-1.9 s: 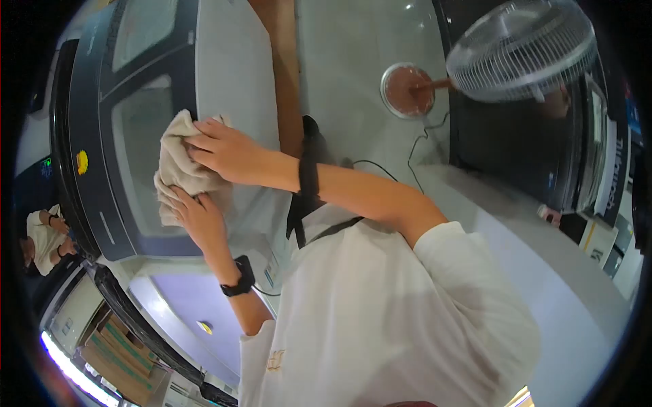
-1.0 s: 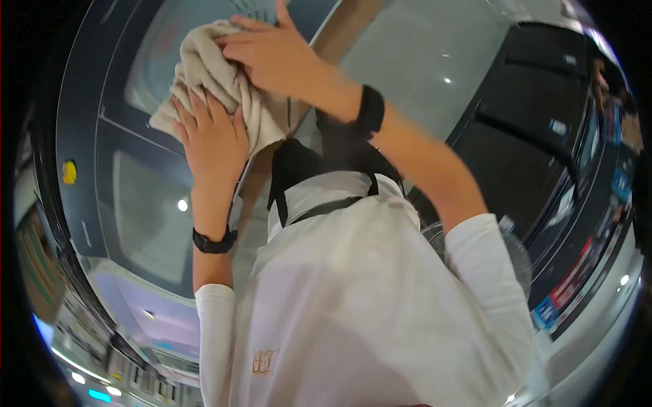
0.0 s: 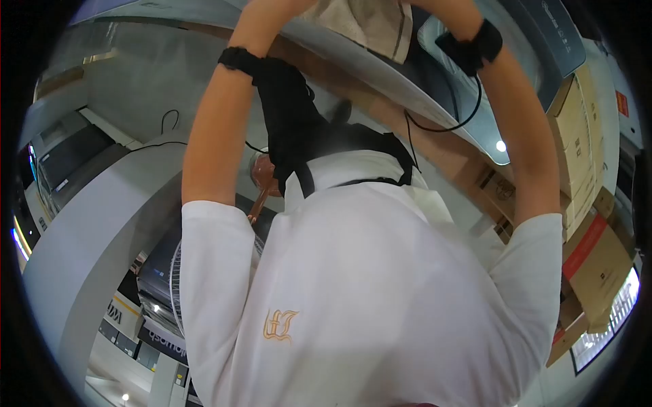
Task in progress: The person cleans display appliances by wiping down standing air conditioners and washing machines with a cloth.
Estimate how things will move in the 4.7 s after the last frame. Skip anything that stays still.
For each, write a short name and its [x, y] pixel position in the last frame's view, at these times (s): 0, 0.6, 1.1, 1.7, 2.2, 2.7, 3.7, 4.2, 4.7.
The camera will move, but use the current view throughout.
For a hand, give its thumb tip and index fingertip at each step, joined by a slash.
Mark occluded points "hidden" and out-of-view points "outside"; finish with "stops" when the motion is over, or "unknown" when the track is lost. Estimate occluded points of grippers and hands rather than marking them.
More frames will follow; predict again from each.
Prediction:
beige cleaning cloth: [365, 22] [337, 21] [363, 33] [456, 95] [460, 105] [462, 104] [428, 57] [382, 1] outside
left hand: outside outside [323, 24]/outside [435, 96]/[459, 66] [431, 82]/[455, 58] [430, 92]/[450, 64] [415, 25]/outside outside outside
right hand: outside outside [418, 62]/[405, 39] [484, 129]/[490, 108] [501, 140]/[514, 126] [491, 130]/[509, 122] [460, 53]/[467, 50] outside outside

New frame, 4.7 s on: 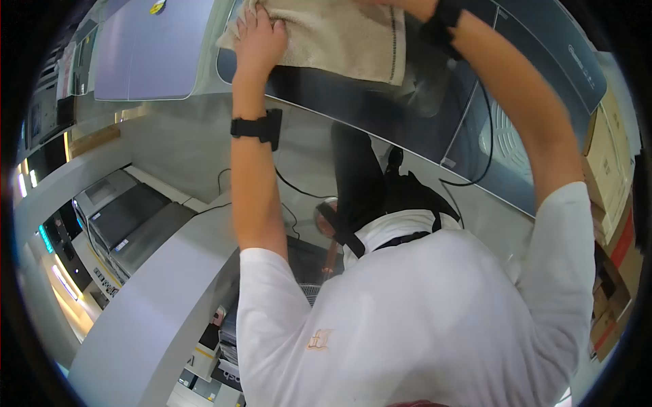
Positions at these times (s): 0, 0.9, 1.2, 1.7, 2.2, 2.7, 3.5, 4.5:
beige cleaning cloth: [331, 39] [523, 181] [517, 177] [511, 171] [511, 171] [500, 138] [499, 156] [439, 319]
left hand: [279, 23]/[258, 5] [501, 183]/[518, 163] [495, 181]/[511, 160] [498, 154]/[515, 133] [498, 161]/[512, 140] [486, 155]/[489, 132] [499, 183]/[489, 163] [452, 314]/[437, 318]
right hand: outside [533, 189]/[536, 184] [525, 190]/[530, 179] [527, 176]/[532, 169] [529, 172]/[534, 169] [505, 152]/[509, 145] [505, 176]/[502, 159] [446, 319]/[443, 318]

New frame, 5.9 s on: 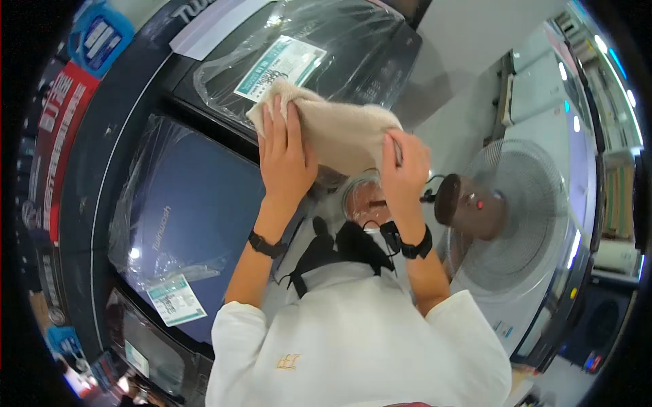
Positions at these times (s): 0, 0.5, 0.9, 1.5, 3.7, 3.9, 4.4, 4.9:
beige cleaning cloth: [336, 130] [337, 114] [334, 113] [349, 98] hidden [381, 66] [281, 148] [232, 222]
left hand: [306, 139]/[291, 105] [321, 121]/[306, 96] [325, 135]/[310, 104] [342, 128]/[328, 91] unknown
right hand: [382, 140]/[384, 132] [360, 124]/[365, 106] [366, 121]/[369, 103] [374, 103]/[384, 85] unknown

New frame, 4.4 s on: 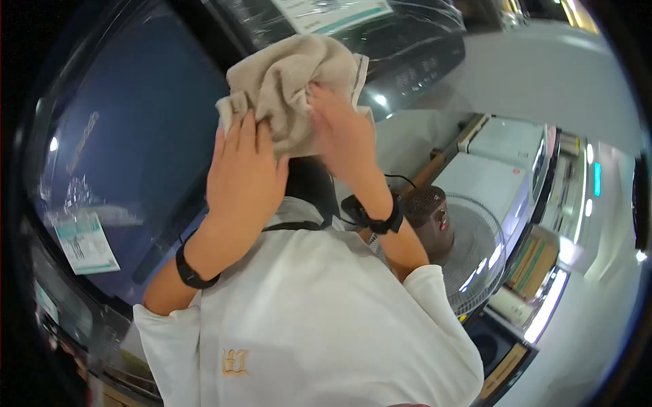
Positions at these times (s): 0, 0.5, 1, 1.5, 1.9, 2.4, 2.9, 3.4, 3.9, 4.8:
beige cleaning cloth: [290, 90] [175, 162] [164, 168] [159, 139] [219, 180] [305, 299] [380, 335] [425, 359] [424, 339] [418, 342]
left hand: [275, 155]/[261, 117] [176, 208]/[154, 181] [169, 205]/[142, 189] [165, 173]/[148, 145] [218, 213]/[211, 197] [308, 308]/[299, 306] [371, 328]/[369, 324] [424, 348]/[430, 349] [424, 333]/[431, 330] [425, 335]/[431, 333]
right hand: [313, 114]/[309, 98] [193, 158]/[182, 152] [187, 158]/[183, 154] [172, 169]/[171, 158] [227, 198]/[223, 191] [319, 285]/[313, 277] [385, 343]/[388, 342] [418, 372]/[420, 371] [416, 343]/[420, 344] [412, 348]/[415, 351]

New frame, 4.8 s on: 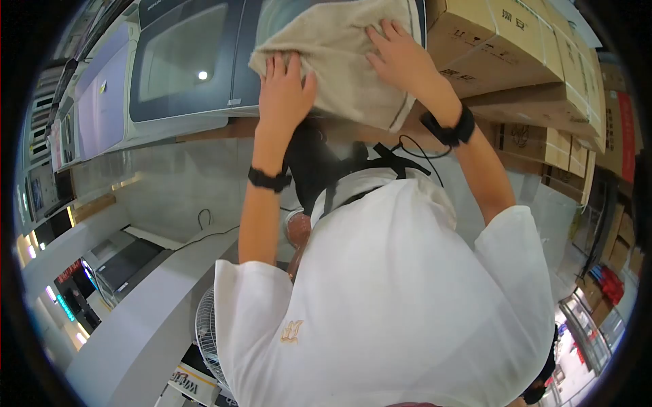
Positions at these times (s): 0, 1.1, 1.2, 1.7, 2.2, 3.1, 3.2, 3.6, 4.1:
beige cleaning cloth: [341, 61] [329, 78] [321, 72] [298, 85] [308, 76] [334, 55] [340, 65] [328, 47] [317, 36]
left hand: [309, 76]/[291, 53] [291, 98]/[283, 79] [285, 84]/[274, 67] [253, 102]/[230, 90] [286, 101]/[253, 92] [330, 72]/[310, 57] [328, 87]/[310, 70] [298, 60]/[285, 43] [283, 61]/[267, 45]
right hand: [372, 55]/[372, 31] [378, 87]/[370, 61] [364, 75]/[359, 49] [347, 89]/[339, 64] [357, 89]/[349, 66] [352, 86]/[342, 68] [372, 93]/[360, 73] [373, 61]/[360, 39] [372, 31]/[353, 13]

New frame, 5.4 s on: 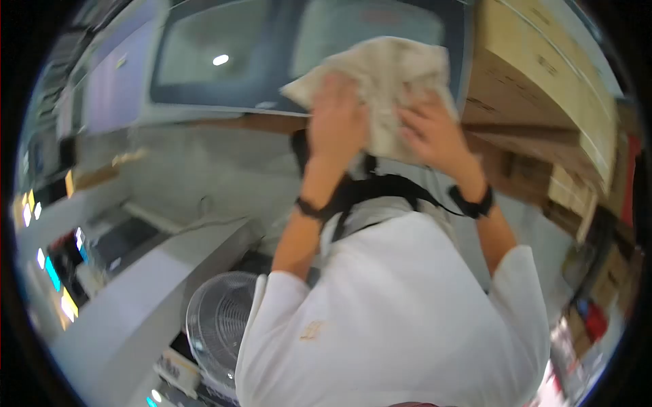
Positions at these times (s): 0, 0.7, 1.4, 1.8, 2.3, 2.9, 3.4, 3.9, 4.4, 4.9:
beige cleaning cloth: [382, 90] [359, 89] [375, 85] [365, 82] [330, 86] [252, 81] [236, 75] [186, 62] [176, 48] [177, 46]
left hand: [366, 102]/[353, 76] [336, 95]/[309, 70] [360, 99]/[338, 71] [344, 94]/[324, 67] [314, 111]/[296, 87] [252, 103]/[231, 91] [189, 79]/[180, 70] [155, 68]/[149, 59] [176, 74]/[169, 54] [172, 66]/[167, 50]
right hand: [408, 126]/[398, 105] [391, 112]/[379, 85] [401, 91]/[387, 67] [396, 71]/[383, 48] [365, 105]/[339, 90] [288, 92]/[255, 89] [217, 73]/[205, 67] [180, 48]/[179, 32] [175, 73]/[171, 53] [178, 67]/[176, 43]

